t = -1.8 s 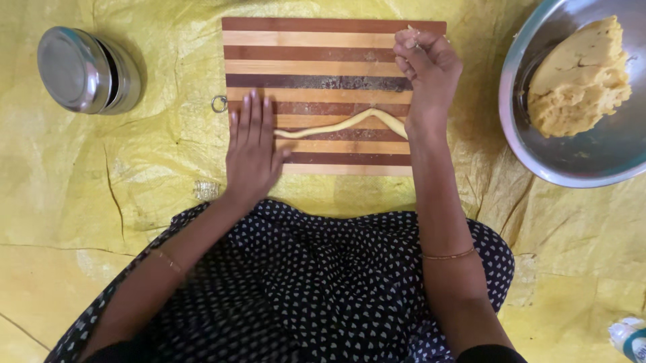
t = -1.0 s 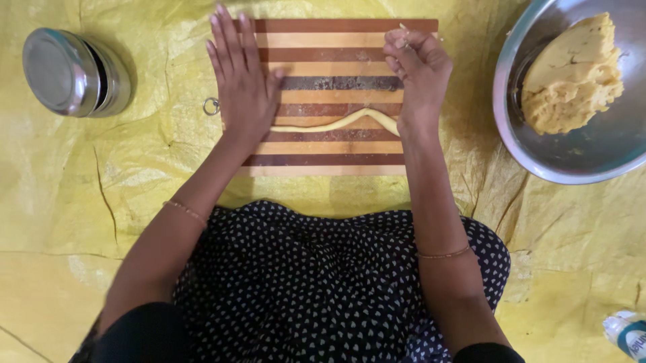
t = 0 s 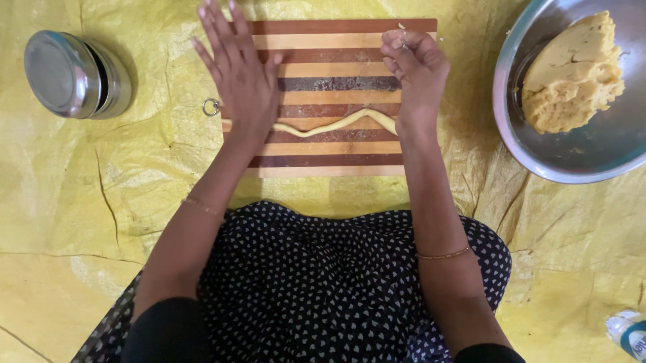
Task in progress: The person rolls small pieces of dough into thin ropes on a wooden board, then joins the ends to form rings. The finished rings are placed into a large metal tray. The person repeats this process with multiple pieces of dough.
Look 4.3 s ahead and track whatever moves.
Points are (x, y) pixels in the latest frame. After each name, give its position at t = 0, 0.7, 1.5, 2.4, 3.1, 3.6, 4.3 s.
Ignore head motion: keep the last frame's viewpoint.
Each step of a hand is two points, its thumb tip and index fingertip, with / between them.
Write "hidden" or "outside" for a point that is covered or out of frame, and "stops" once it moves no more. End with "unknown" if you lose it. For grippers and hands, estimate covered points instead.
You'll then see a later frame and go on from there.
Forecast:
thin dough rope: (286, 128) (280, 130) (277, 140) (282, 126) (281, 124) (276, 143) (274, 139)
thick dough rope: (364, 113) (364, 113) (364, 113) (364, 113) (364, 113) (364, 113) (390, 132)
left hand: (279, 47)/(234, 4) (273, 47)/(231, 9) (312, 106)/(276, 59) (317, 49)/(272, 11) (328, 52)/(284, 12) (297, 66)/(249, 30) (286, 94)/(240, 66)
right hand: (395, 43)/(393, 42) (392, 44)/(391, 39) (394, 41)/(393, 37) (391, 45)/(390, 40) (390, 45)/(390, 39) (331, 96)/(326, 88) (321, 137)/(331, 132)

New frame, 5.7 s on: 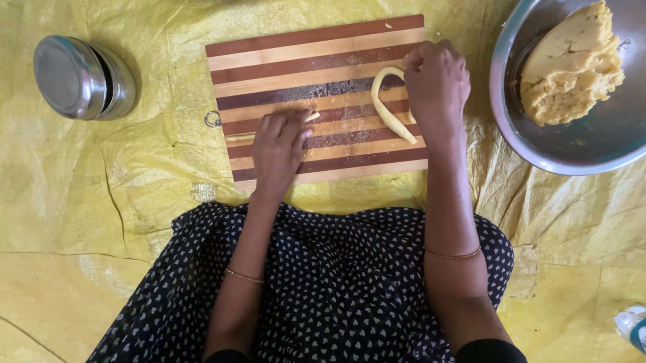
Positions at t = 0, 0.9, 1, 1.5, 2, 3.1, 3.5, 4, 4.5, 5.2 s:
thin dough rope: (275, 129) (326, 116) (337, 113) (304, 111) (295, 112) (306, 147) (303, 110) (307, 144) (311, 155) (311, 149)
left hand: (304, 128)/(309, 114) (330, 125)/(325, 113) (330, 123)/(325, 111) (267, 129)/(265, 121) (330, 104)/(328, 92) (307, 125)/(277, 81) (303, 57)/(262, 3) (323, 96)/(288, 49) (328, 125)/(293, 79) (323, 104)/(287, 62)
right hand: (417, 63)/(410, 62) (405, 62)/(399, 61) (406, 64)/(400, 61) (403, 62)/(396, 63) (402, 63)/(398, 65) (404, 61)/(399, 62) (403, 63)/(398, 62) (403, 62)/(395, 61) stops

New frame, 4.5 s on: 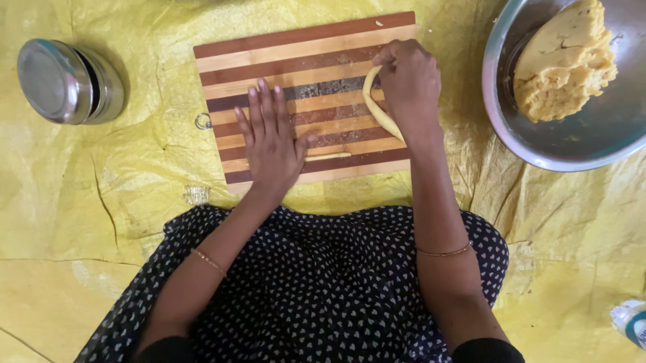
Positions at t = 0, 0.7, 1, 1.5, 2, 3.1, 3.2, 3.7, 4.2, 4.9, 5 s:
thin dough rope: (299, 159) (299, 152) (300, 147) (296, 136) (298, 138) (299, 139) (301, 157) (295, 131) (301, 165) (300, 149) (297, 136)
left hand: (315, 128)/(277, 83) (309, 107)/(271, 66) (309, 97)/(269, 53) (303, 72)/(261, 31) (321, 68)/(275, 21) (377, 103)/(341, 60) (382, 149)/(347, 102) (373, 79)/(331, 33) (331, 131)/(294, 94) (336, 99)/(297, 57) (330, 69)/(286, 25)

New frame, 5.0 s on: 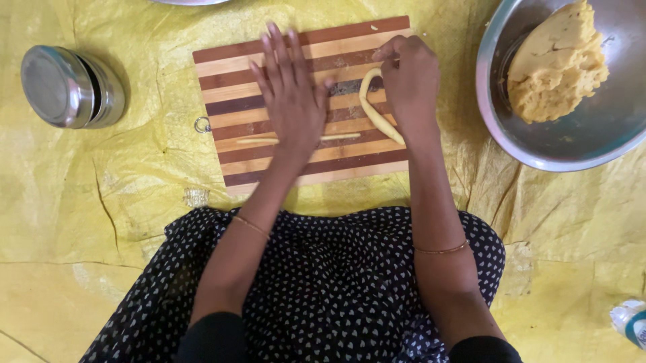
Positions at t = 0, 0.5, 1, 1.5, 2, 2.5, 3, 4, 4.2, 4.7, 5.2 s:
thin dough rope: (299, 138) (300, 154) (298, 118) (297, 119) (297, 136) (298, 142) (295, 115) (324, 93) (323, 103) (307, 123) (259, 121)
left hand: (331, 73)/(288, 30) (272, 125)/(228, 96) (251, 51)/(205, 20) (248, 50)/(200, 19) (257, 90)/(208, 56) (264, 100)/(219, 67) (283, 58)/(237, 18) outside outside (206, 109)/(218, 95) (243, 110)/(261, 98)
right hand: (391, 61)/(380, 56) (391, 59)/(380, 57) (389, 62)/(377, 58) (386, 61)/(376, 57) (385, 62)/(374, 60) (388, 61)/(376, 56) (388, 58)/(377, 52) (349, 112)/(340, 101) (327, 113)/(320, 104) (309, 115)/(308, 108) (260, 128)/(246, 113)

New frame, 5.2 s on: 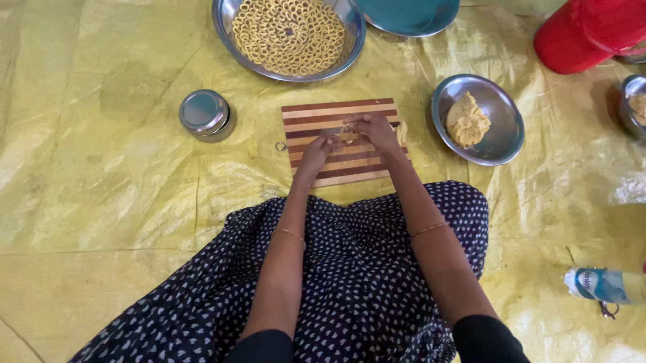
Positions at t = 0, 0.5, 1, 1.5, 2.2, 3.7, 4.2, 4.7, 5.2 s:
thin dough rope: (343, 136) (342, 134) (347, 132) (342, 133) (342, 134) (330, 150) stops
left hand: (331, 138)/(336, 138) (327, 133)/(327, 130) (332, 136)/(340, 138) (333, 127)/(336, 124) (338, 127)/(341, 122) (337, 118)/(340, 117) (332, 113)/(339, 119) (335, 125)/(338, 123) (337, 136)/(339, 134)

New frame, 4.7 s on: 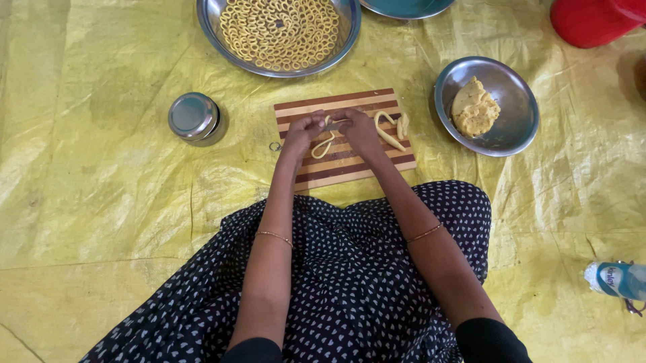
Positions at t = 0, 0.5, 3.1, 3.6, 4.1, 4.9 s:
large metal tray of dough rings: (279, 24) (279, 24) (279, 24) (279, 24) (309, 4) (287, 29)
right hand: (342, 129)/(335, 118) (337, 131)/(331, 124) (335, 118)/(330, 112) (334, 118)/(329, 113) (332, 119)/(328, 113) (340, 117)/(336, 112)

